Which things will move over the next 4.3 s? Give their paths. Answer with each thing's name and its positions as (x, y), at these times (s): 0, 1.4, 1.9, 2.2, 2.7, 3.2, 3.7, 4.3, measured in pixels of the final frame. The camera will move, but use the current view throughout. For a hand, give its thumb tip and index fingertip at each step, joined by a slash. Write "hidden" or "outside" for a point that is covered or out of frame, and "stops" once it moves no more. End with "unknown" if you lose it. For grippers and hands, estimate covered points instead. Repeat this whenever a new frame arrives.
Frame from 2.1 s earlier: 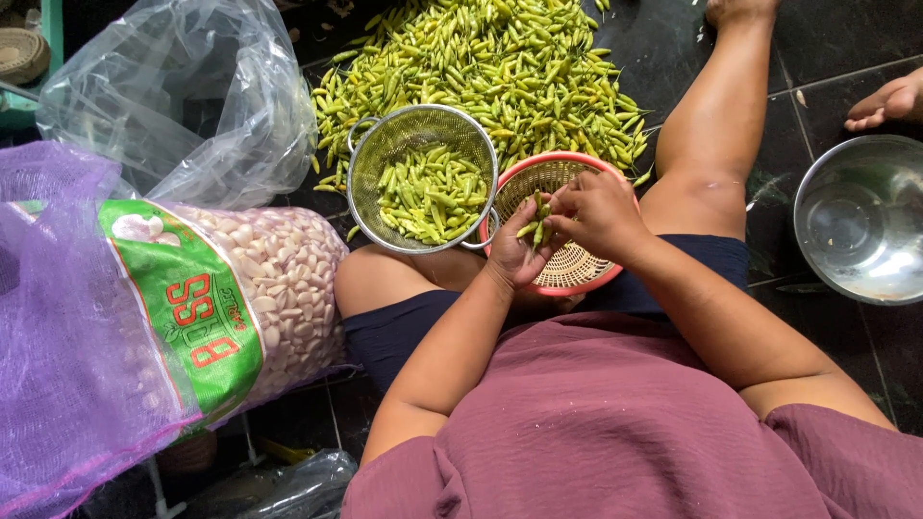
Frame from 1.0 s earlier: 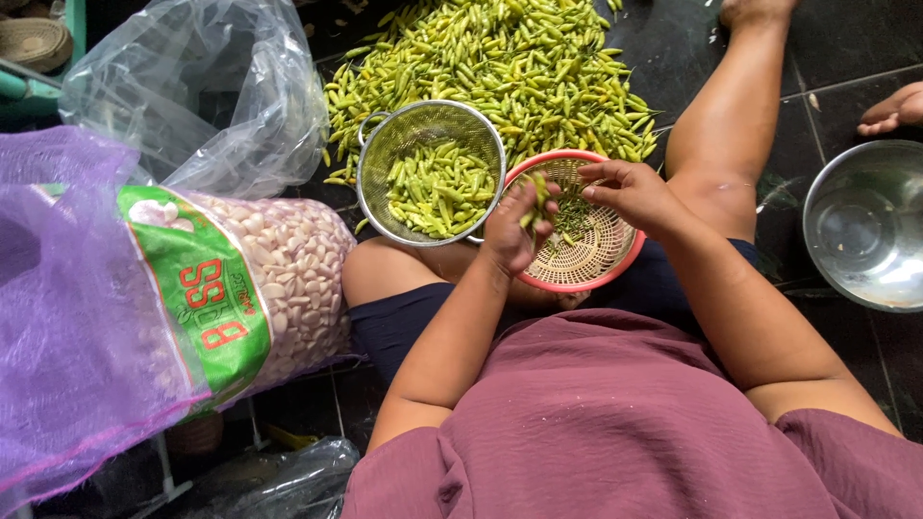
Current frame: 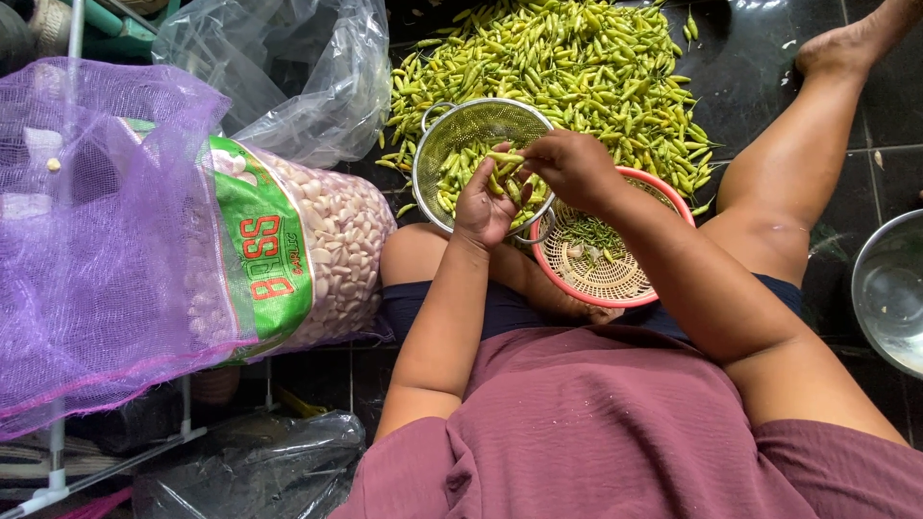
handful of green chilies: (508, 177) (592, 219) (590, 227) (580, 214) (577, 214) (577, 200) (579, 205) (587, 220)
left hand: (493, 153)/(509, 144) (579, 189)/(589, 191) (608, 213)/(611, 216) (573, 189)/(580, 185) (576, 191)/(579, 187) (559, 177)/(570, 170) (565, 185)/(575, 182) (600, 224)/(606, 218)
right hand: (535, 168)/(535, 163) (620, 213)/(616, 206) (614, 210)/(619, 210) (635, 214)/(630, 206) (598, 241)/(596, 243) (619, 223)/(628, 216) (602, 228)/(608, 219) (613, 225)/(613, 223)

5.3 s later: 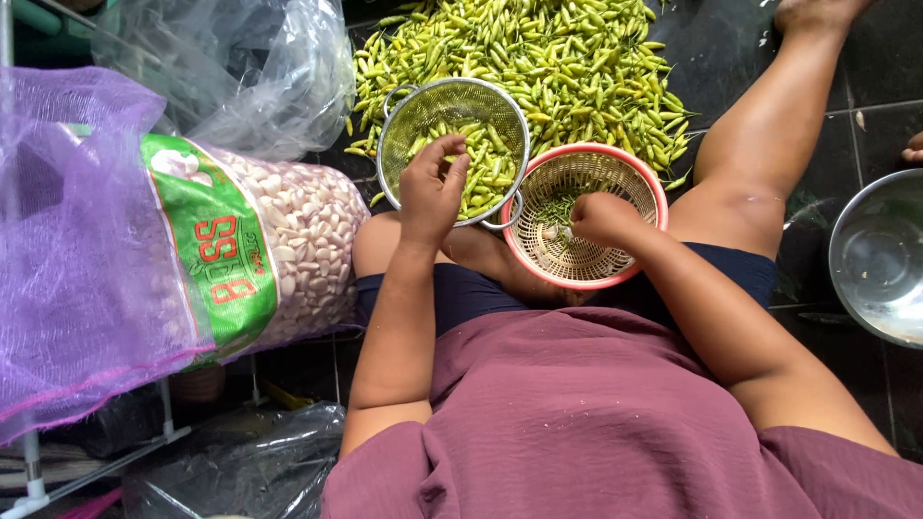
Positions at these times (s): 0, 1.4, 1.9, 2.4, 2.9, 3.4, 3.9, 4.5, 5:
left hand: (464, 156)/(464, 139) (467, 166)/(467, 161) (520, 154)/(526, 150) (482, 173)/(471, 168) (480, 172)/(479, 170) (575, 210)/(581, 202) (636, 285)/(637, 272) (627, 277)/(637, 268) (611, 226)/(620, 216)
right hand: (576, 231)/(579, 226) (575, 223)/(574, 211) (578, 217)/(578, 208) (579, 225)/(578, 219) (582, 225)/(583, 218) (592, 218)/(591, 214) (554, 152)/(562, 112) (547, 128)/(540, 108) (575, 89)/(582, 72)

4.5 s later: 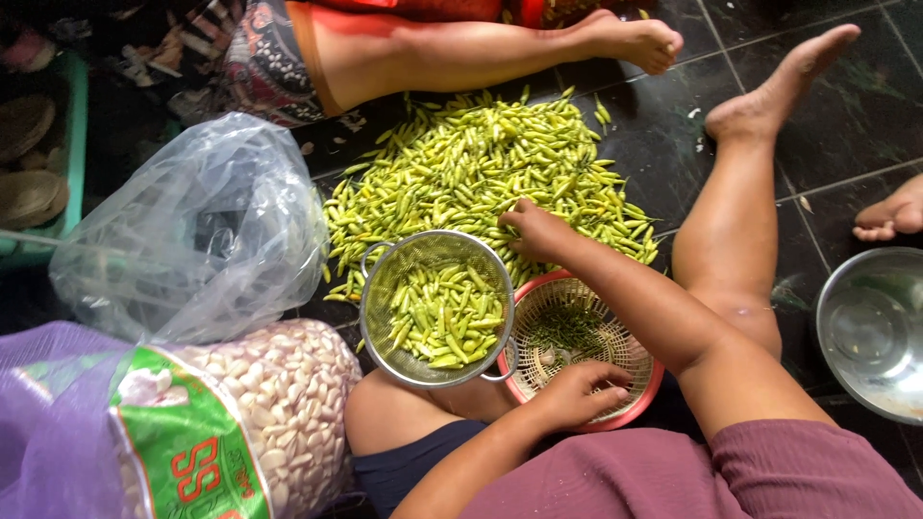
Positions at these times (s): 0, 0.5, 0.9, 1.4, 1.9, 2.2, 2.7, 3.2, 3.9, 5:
handful of green chilies: hidden (546, 208) (555, 290) (563, 329) (572, 336) (562, 336) (552, 332) (548, 325) (553, 322) (557, 343)
left hand: (619, 396)/(627, 380) (591, 341)/(597, 326) (530, 301)/(550, 283) (549, 305)/(573, 293) (568, 312)/(584, 298) (561, 309)/(566, 309) (535, 303)/(543, 300) (528, 301)/(539, 296) (537, 310)/(552, 299) (541, 315)/(558, 309)
right hand: (508, 244)/(497, 225) (528, 210)/(531, 192) (550, 277)/(553, 260) (582, 342)/(570, 330) (579, 327)/(580, 319) (589, 324)/(589, 319) (570, 349)/(581, 344) (587, 321)/(585, 310) (555, 360)/(566, 353) (570, 341)/(568, 324)

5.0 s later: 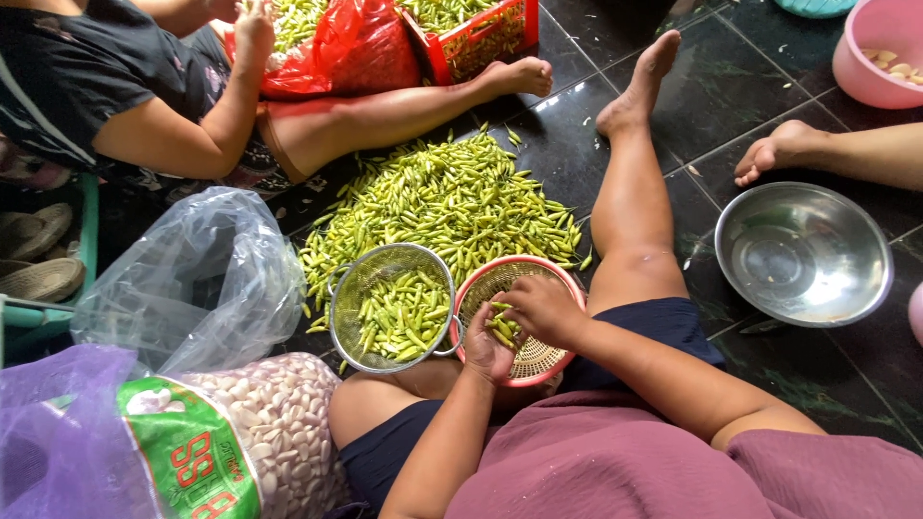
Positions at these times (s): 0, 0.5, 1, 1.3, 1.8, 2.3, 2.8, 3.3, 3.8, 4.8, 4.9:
handful of green chilies: (502, 324) (505, 327) (509, 329) (508, 335) (487, 314) (476, 300) (487, 314) (468, 299) (462, 300) (484, 309) (477, 303)
left hand: (483, 303)/(497, 296) (463, 304)/(504, 297) (501, 304)/(505, 303) (505, 305)/(507, 308) (471, 300)/(473, 296) (454, 284)/(460, 281) (486, 294)/(487, 294) (433, 283)/(456, 281) (427, 288)/(446, 283) (461, 286)/(474, 290) (454, 286)/(467, 283)
right hand: (504, 314)/(501, 302) (497, 329)/(499, 322) (507, 305)/(508, 302) (505, 303)/(509, 300) (518, 282)/(512, 279) (494, 313)/(495, 301) (501, 302)/(497, 294) (499, 286)/(499, 282) (474, 315)/(475, 311) (493, 276)/(494, 282) (503, 261)/(504, 274)

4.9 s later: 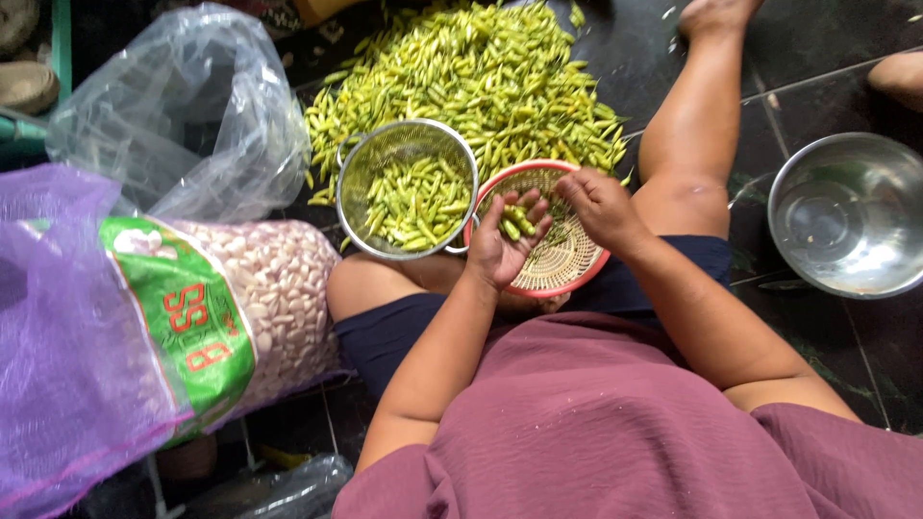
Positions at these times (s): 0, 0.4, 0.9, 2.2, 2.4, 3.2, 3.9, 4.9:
handful of green chilies: hidden hidden hidden hidden hidden (502, 115) (508, 229) (511, 237)
left hand: (493, 196)/(510, 195) (496, 199)/(518, 192) (486, 194)/(504, 185) (445, 196)/(436, 172) (434, 193)/(422, 176) (479, 199)/(486, 184) (489, 203)/(507, 199) (496, 214)/(515, 207)
right hand: (560, 179)/(555, 194) (534, 203)/(540, 198) (515, 247)/(526, 237) (515, 166)/(515, 163) (497, 143)/(503, 116) (481, 111)/(484, 96) (519, 203)/(504, 198) (520, 216)/(511, 200)

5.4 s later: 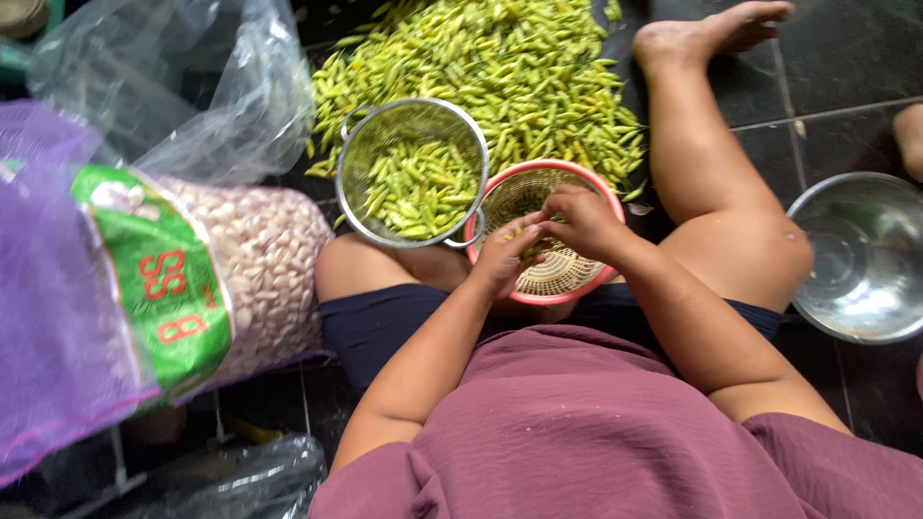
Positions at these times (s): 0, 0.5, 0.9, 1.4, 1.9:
left hand: (536, 229)/(541, 215) (539, 229)/(544, 222) (551, 240)/(550, 222) (541, 224)/(541, 219) (513, 212)/(518, 209)
right hand: (541, 231)/(546, 226) (547, 217)/(544, 210) (539, 228)/(544, 226) (552, 209)/(553, 219) (535, 233)/(539, 221)

